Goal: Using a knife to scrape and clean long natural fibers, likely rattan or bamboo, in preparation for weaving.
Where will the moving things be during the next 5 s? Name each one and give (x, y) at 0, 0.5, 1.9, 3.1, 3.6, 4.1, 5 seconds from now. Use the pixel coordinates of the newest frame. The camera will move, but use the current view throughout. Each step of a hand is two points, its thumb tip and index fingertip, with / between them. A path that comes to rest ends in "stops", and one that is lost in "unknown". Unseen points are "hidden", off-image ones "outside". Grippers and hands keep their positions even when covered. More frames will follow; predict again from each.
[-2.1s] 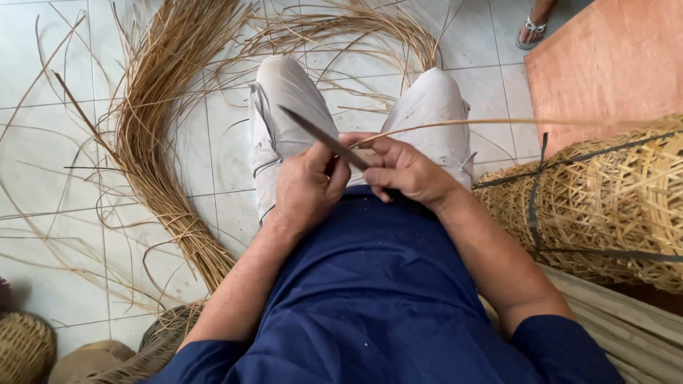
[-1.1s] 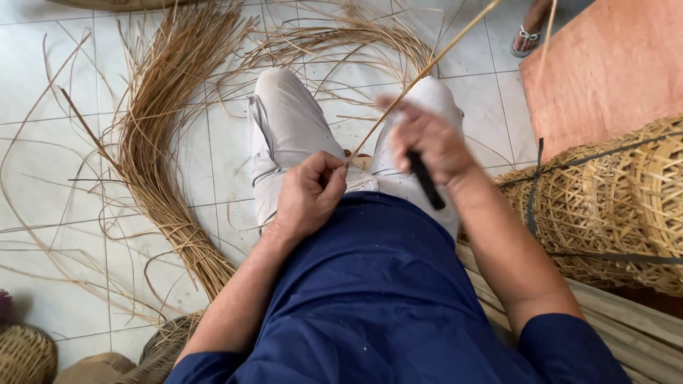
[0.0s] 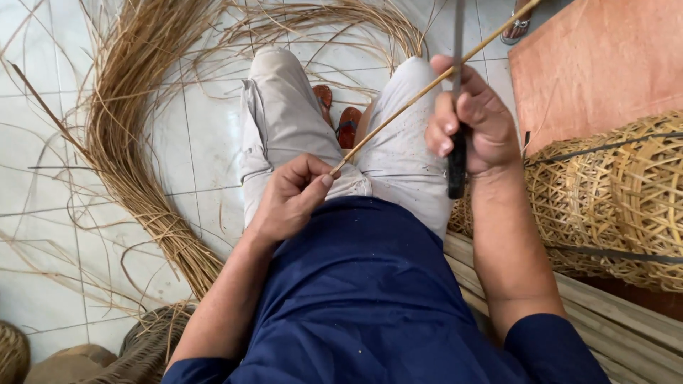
black-handled knife: (457, 91) (446, 104) (392, 128) (433, 94) (411, 104) (402, 111) (368, 172)
long thin rattan strip: (438, 81) (450, 75) (469, 72) (447, 57) (422, 65) (426, 66) (469, 71)
left hand: (330, 176)/(330, 182) (335, 183)/(341, 185) (330, 177)/(336, 178) (328, 178)/(335, 172) (326, 174)/(333, 167) (327, 173)/(337, 162) (329, 173)/(339, 159)
right hand: (458, 107)/(433, 66) (431, 125)/(420, 76) (400, 150)/(369, 114) (434, 117)/(415, 70) (403, 134)/(388, 92) (404, 137)/(383, 96) (369, 176)/(350, 137)

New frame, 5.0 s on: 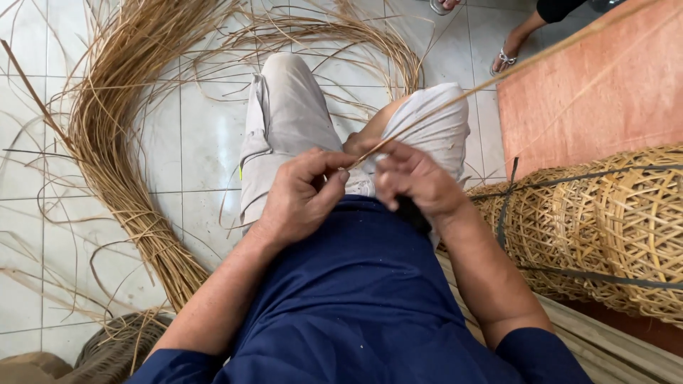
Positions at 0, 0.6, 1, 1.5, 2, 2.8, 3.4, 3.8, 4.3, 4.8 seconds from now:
black-handled knife: (382, 173) (447, 97) (474, 96) (415, 134) (365, 164) (401, 132) (372, 155) (351, 157) (349, 159) (349, 162)
long thin rattan strip: (491, 81) (472, 53) (465, 76) (433, 72) (452, 75) (468, 55) (425, 83) (393, 97) (399, 105) (403, 89)
left hand: (343, 170)/(354, 157) (339, 169)/(348, 161) (340, 174)/(349, 167) (344, 168)/(352, 160) (343, 167)/(348, 159) (340, 170)/(344, 171) (351, 176)/(356, 154) (357, 166)/(360, 171) (356, 162)/(358, 169) (358, 166)/(354, 166)
right hand: (383, 176)/(367, 137) (450, 116)/(435, 71) (477, 118)/(457, 67) (409, 154)/(394, 105) (375, 181)/(356, 140) (402, 147)/(390, 106) (377, 171)/(368, 128) (362, 181)/(366, 125) (357, 181)/(368, 144) (357, 182)/(359, 152)

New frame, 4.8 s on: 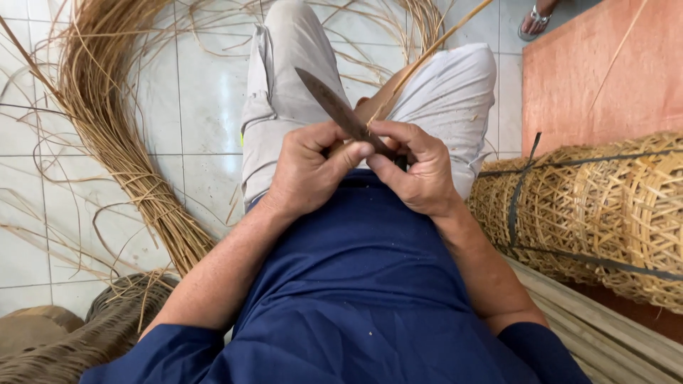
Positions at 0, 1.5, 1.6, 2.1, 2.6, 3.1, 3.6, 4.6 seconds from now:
black-handled knife: (363, 134) (433, 106) (442, 103) (539, 57) (414, 162) (468, 103) (475, 90) (566, 49)
long thin rattan strip: (432, 49) (590, 50) (583, 60) (577, 20) (557, 22) (554, 17) (594, 35) (632, 35)
left hand: (373, 140)/(369, 140) (410, 116)/(415, 111) (410, 118)/(417, 114) (335, 142)/(331, 152) (365, 146)/(361, 149) (360, 151)/(357, 154) (344, 149)/(347, 146) (184, 154)/(173, 122)
right hand: (370, 157)/(374, 123) (438, 125)/(419, 90) (444, 123)/(427, 88) (530, 70)/(521, 25) (416, 148)/(398, 102) (459, 110)/(438, 74) (476, 100)/(460, 63) (560, 80)/(535, 40)

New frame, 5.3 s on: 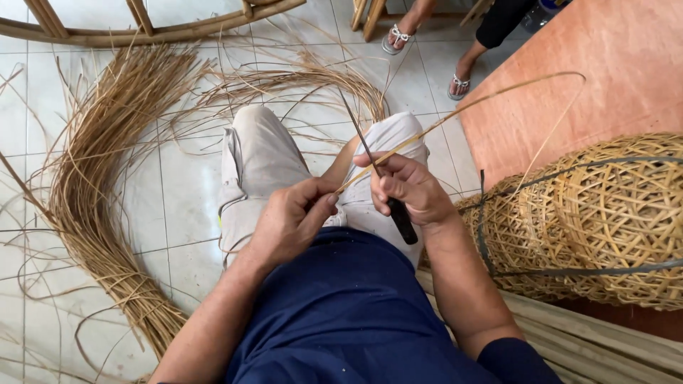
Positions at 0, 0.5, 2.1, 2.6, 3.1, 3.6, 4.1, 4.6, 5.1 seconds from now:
black-handled knife: (377, 171) (402, 144) (677, 189) (520, 180) (401, 173) (362, 181) (360, 202) (410, 161) (405, 168)
long thin rattan strip: (480, 99) (466, 90) (490, 106) (488, 101) (457, 100) (458, 119) (476, 100) (501, 94) (503, 92)
left hand: (333, 196)/(341, 192) (327, 191)/(334, 185) (332, 203)/(338, 196) (337, 200)/(343, 192) (322, 178)/(329, 168) (325, 187)/(333, 180) (319, 185)/(325, 180) (317, 188)/(325, 183) (317, 184)/(320, 180)
right hand: (384, 177)/(364, 154) (401, 156)/(381, 128) outside/(680, 183) unknown

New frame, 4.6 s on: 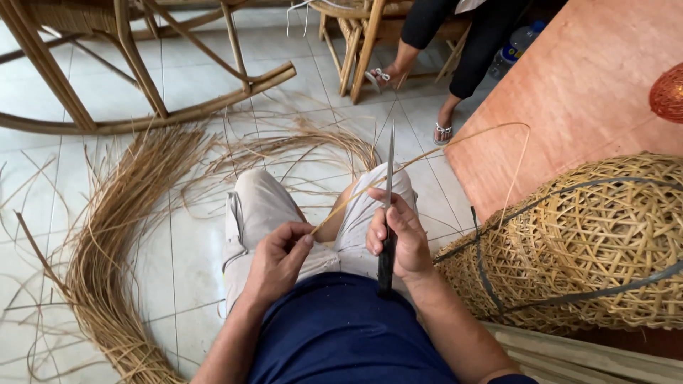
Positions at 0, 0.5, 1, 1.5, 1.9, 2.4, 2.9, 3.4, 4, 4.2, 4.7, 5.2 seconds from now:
black-handled knife: (387, 205) (385, 212) (355, 225) (392, 183) (377, 216) (324, 227) (321, 230) (325, 232) (354, 247) (380, 209) (398, 179) (346, 216)
long thin rattan strip: (454, 143) (457, 141) (443, 150) (430, 147) (434, 148) (392, 159) (382, 161) (399, 156) (406, 180) (405, 170) (402, 171) (401, 155)
left hand: (310, 237)/(317, 232) (309, 234)/(312, 230) (312, 237)/(316, 231) (311, 240)/(316, 237) (322, 249)/(326, 230) (332, 234)/(334, 230) (325, 238)/(325, 243) (326, 236)/(324, 242) (322, 234)/(325, 227) (312, 231)/(316, 223) (281, 252)/(287, 249) (306, 250)/(307, 253)
right hand: (391, 210)/(372, 190) (385, 219)/(367, 203) (357, 230)/(341, 205) (396, 201)/(375, 173) (379, 218)/(360, 191) (338, 247)/(330, 210) (331, 248)/(325, 212) (331, 248)/(339, 221) (359, 238)/(347, 232) (386, 225)/(369, 204) (401, 193)/(381, 172) (351, 234)/(334, 209)

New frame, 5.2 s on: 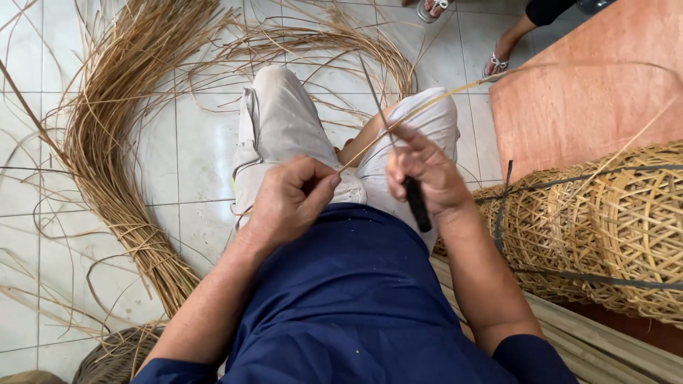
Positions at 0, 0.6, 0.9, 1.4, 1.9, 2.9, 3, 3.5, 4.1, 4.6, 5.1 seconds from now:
black-handled knife: (393, 144) (388, 183) (377, 162) (364, 160) (354, 162) (348, 169) (349, 165) (371, 177) (357, 182) (373, 157) (340, 170)
long thin rattan strip: (491, 78) (449, 87) (465, 92) (449, 86) (425, 88) (423, 83) (427, 86) (460, 112) (443, 92) (446, 71) (444, 92)
left hand: (337, 176)/(337, 178) (338, 182)/(339, 188) (336, 187)/(338, 191) (362, 183)/(367, 159) (364, 165)/(357, 183) (358, 174)/(355, 181) (359, 173)/(358, 178) (348, 172)/(358, 172) (332, 176)/(339, 177) (337, 190)/(344, 193) (356, 176)/(356, 183)
right hand: (394, 167)/(378, 133) (376, 174)/(367, 146) (383, 169)/(372, 145) (367, 179)/(362, 142) (357, 184)/(368, 149) (358, 188)/(360, 155) (358, 187)/(358, 158) (381, 189)/(370, 149) (370, 180)/(361, 165) (376, 171)/(368, 137) (352, 191)/(349, 149)

